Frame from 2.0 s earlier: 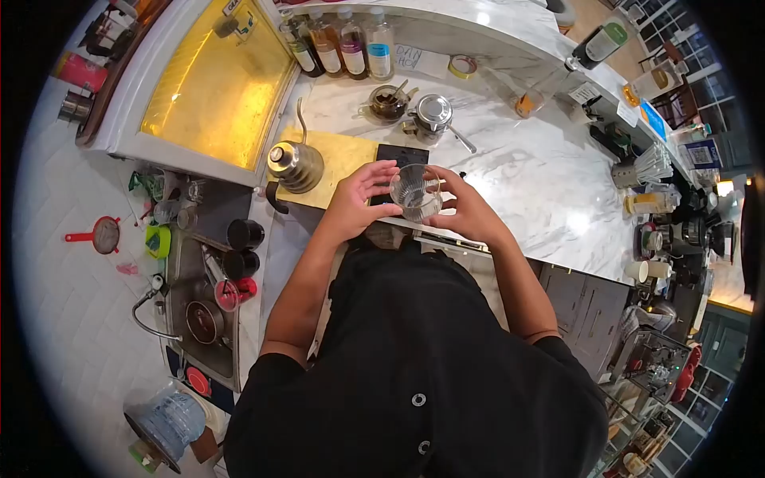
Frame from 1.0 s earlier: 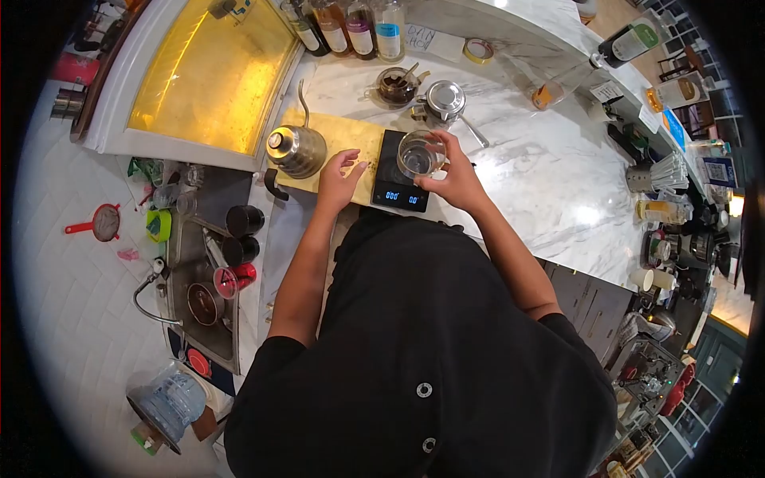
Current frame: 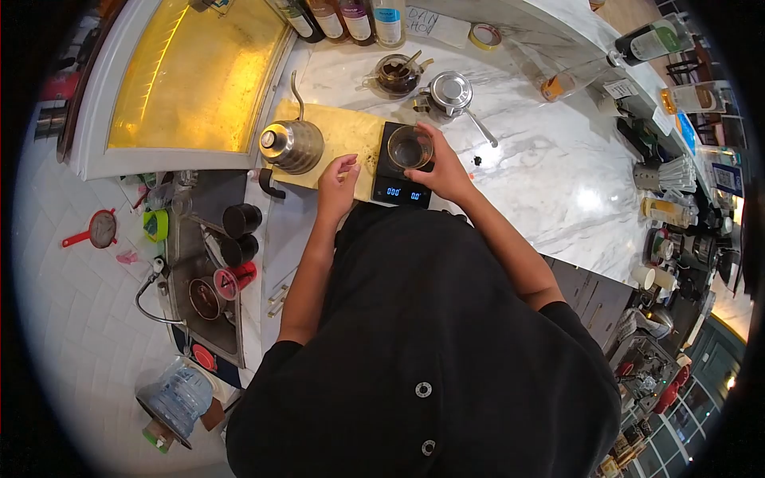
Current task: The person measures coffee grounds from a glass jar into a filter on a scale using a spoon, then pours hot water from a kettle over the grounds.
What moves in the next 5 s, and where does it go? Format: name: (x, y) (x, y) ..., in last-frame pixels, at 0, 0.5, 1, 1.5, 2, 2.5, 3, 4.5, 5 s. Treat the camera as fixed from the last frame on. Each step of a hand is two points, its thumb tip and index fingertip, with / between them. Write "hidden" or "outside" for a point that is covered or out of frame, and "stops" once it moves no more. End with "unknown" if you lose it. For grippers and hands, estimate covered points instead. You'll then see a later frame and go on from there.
round steel filter lid: (452, 90) (452, 90) (452, 90) (452, 90) (442, 91) (470, 81) (506, 130) (469, 127) (469, 127)
steel spoon: (483, 129) (483, 129) (483, 129) (483, 129) (483, 129) (483, 129) (483, 129) (470, 114) (471, 115)
left hand: (358, 167)/(354, 157) (358, 168)/(354, 159) (366, 158)/(363, 145) (371, 135)/(367, 123) (384, 102)/(380, 92) (420, 96)/(419, 82) (425, 96)/(424, 90) (421, 89)/(421, 86) (407, 98)/(409, 95)
right hand: (409, 175)/(421, 123) (417, 183)/(433, 129) (488, 163)/(502, 142) (455, 99)/(466, 69) (442, 111)/(438, 71) (461, 95)/(466, 59) (494, 134)/(513, 114) (463, 128)/(469, 119) (470, 129)/(474, 119)

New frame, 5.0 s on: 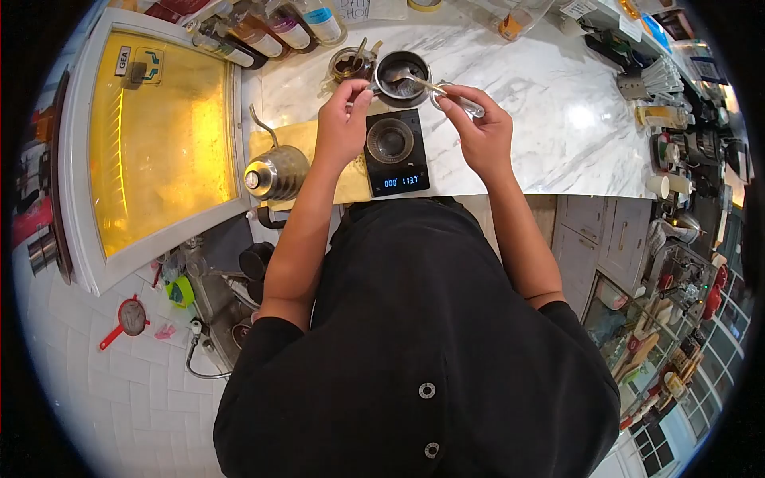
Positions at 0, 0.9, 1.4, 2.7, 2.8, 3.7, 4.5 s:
steel coffee filter cup: (402, 76) (390, 140) stops
steel spoon: (438, 91) (414, 144) (416, 142) (419, 71) (421, 70) (430, 63) (430, 63)
glass teapot of coffee grounds: (350, 65) (350, 65) (350, 65) (353, 69) (354, 69) (350, 71) (396, 126)
long steel scooping spoon: (360, 50) (360, 50) (360, 50) (360, 50) (360, 50) (368, 56) (404, 143)
left hand: (368, 92)/(369, 88) (366, 155)/(365, 147) (365, 153)/(363, 143) (338, 86)/(322, 80) (336, 83)/(325, 81) (320, 84)/(326, 96) (354, 168)/(360, 171)
right hand: (442, 104)/(442, 91) (430, 156)/(427, 148) (431, 156)/(430, 145) (430, 69)/(429, 67) (427, 70)/(427, 68) (458, 114)/(472, 95) (419, 156)/(417, 143)

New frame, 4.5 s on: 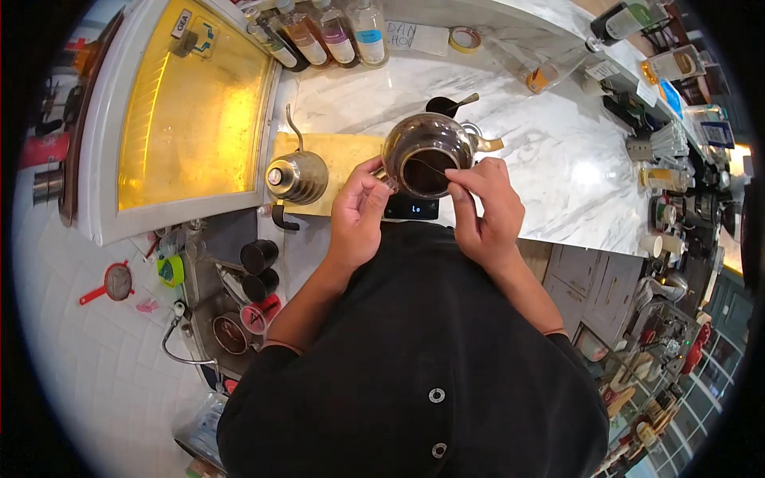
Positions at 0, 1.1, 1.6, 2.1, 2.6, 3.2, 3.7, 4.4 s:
glass teapot of coffee grounds: (428, 155) (481, 216) (459, 213) (404, 172) (352, 153) (356, 149) (338, 167) (360, 148)
long steel scooping spoon: (438, 171) (503, 240) (482, 225) (468, 186) (454, 160) (407, 186) (368, 213) (397, 178)
left hand: (384, 185)/(389, 189) (438, 253)/(439, 252) (420, 248)/(420, 250) (366, 205)/(373, 209) (325, 184)/(332, 189) (325, 182)/(329, 186) (306, 205)/(310, 202) (328, 185)/(329, 186)
right hand: (448, 184)/(451, 173) (516, 243)/(524, 240) (504, 228)/(505, 219) (504, 189)/(499, 176) (478, 174)/(475, 167) (447, 214)/(437, 211) (381, 231)/(372, 229) (421, 183)/(412, 172)

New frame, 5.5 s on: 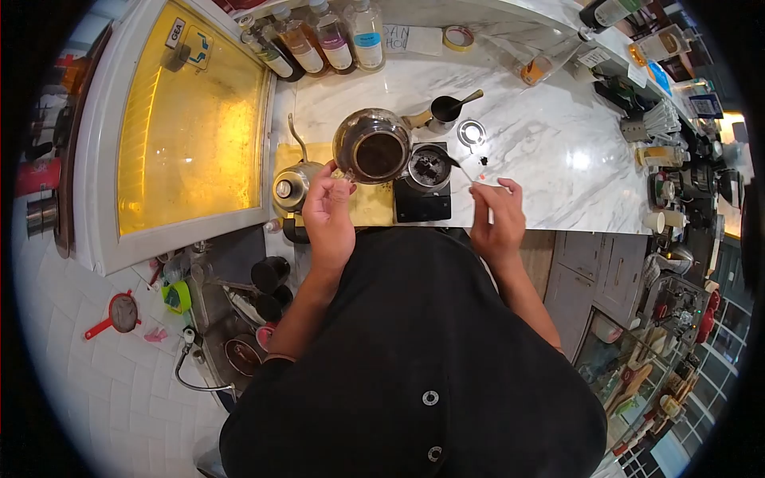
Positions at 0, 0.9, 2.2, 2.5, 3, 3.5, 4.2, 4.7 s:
glass teapot of coffee grounds: (372, 146) (386, 181) (425, 178) (420, 167) (385, 151) (382, 156) (415, 171) (417, 172)
long steel scooping spoon: (461, 170) (418, 226) (463, 209) (466, 187) (484, 147) (468, 150) (453, 197) (455, 198)
left hand: (337, 182)/(344, 183) (343, 229)/(346, 221) (387, 223)/(389, 223) (389, 212)/(392, 212) (362, 196)/(369, 199) (362, 200)/(367, 202) (390, 223)/(386, 217) (390, 219)/(391, 215)
right hand: (479, 192)/(476, 186) (431, 243)/(431, 240) (483, 216)/(479, 207) (497, 183)/(483, 175) (519, 147)/(506, 139) (484, 166)/(480, 155) (470, 211)/(470, 204) (472, 204)/(464, 197)

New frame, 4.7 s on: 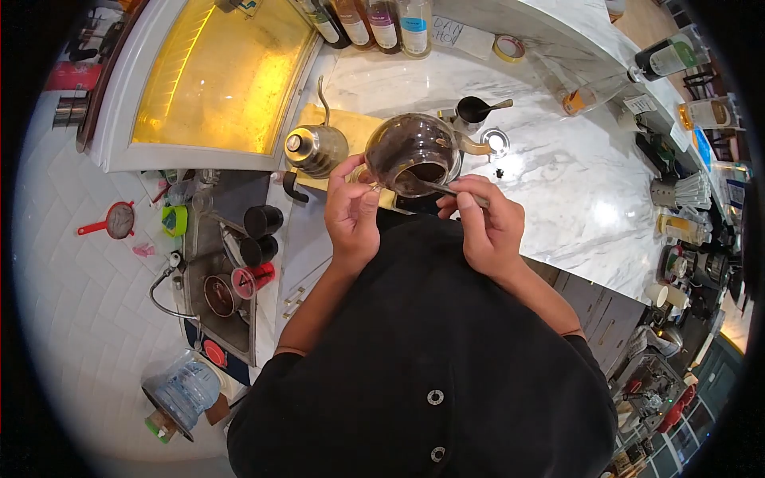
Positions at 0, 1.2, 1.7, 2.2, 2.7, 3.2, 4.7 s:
glass teapot of coffee grounds: (412, 154) (383, 145) (400, 154) (405, 161) (401, 154) (404, 151) (397, 147)
long steel scooping spoon: (440, 188) (469, 161) (440, 195) (433, 196) (425, 192) (441, 169) (427, 183)
left hand: (373, 192)/(376, 189) (349, 178)/(357, 182) (362, 188)/(364, 190) (362, 200)/(365, 196) (365, 192)/(363, 191) (373, 185)/(374, 186) (358, 185)/(361, 183)
right hand: (456, 199)/(449, 189) (490, 179)/(487, 169) (462, 212)/(460, 205) (450, 216)/(443, 206) (446, 208)/(438, 197) (473, 175)/(459, 166) (439, 209)/(430, 194)

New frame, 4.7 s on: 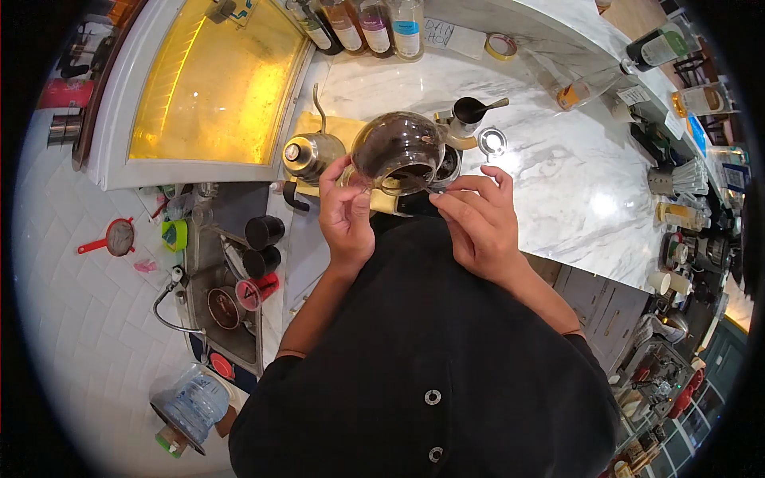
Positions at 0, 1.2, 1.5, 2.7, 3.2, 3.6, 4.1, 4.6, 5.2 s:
glass teapot of coffee grounds: (398, 152) (386, 159) (389, 154) (383, 144) (397, 155) (398, 152) (406, 148) (400, 142) (378, 140)
long steel scooping spoon: (430, 188) (424, 193) (432, 182) (473, 175) (431, 190) (432, 188) (440, 182) (461, 167) (473, 156)
left hand: (361, 193)/(364, 190) (356, 208)/(352, 201) (359, 202)/(356, 198) (353, 184)/(356, 186) (359, 197)/(362, 197) (367, 198)/(364, 190) (376, 188)/(374, 190) (373, 182)/(372, 184) (352, 180)/(358, 184)
right hand: (444, 213)/(435, 198) (438, 200)/(432, 190) (459, 185)/(444, 175) (491, 196)/(491, 187) (452, 212)/(442, 201) (448, 208)/(441, 194) (457, 189)/(446, 180) (491, 171)/(477, 164) (492, 170)/(489, 158)

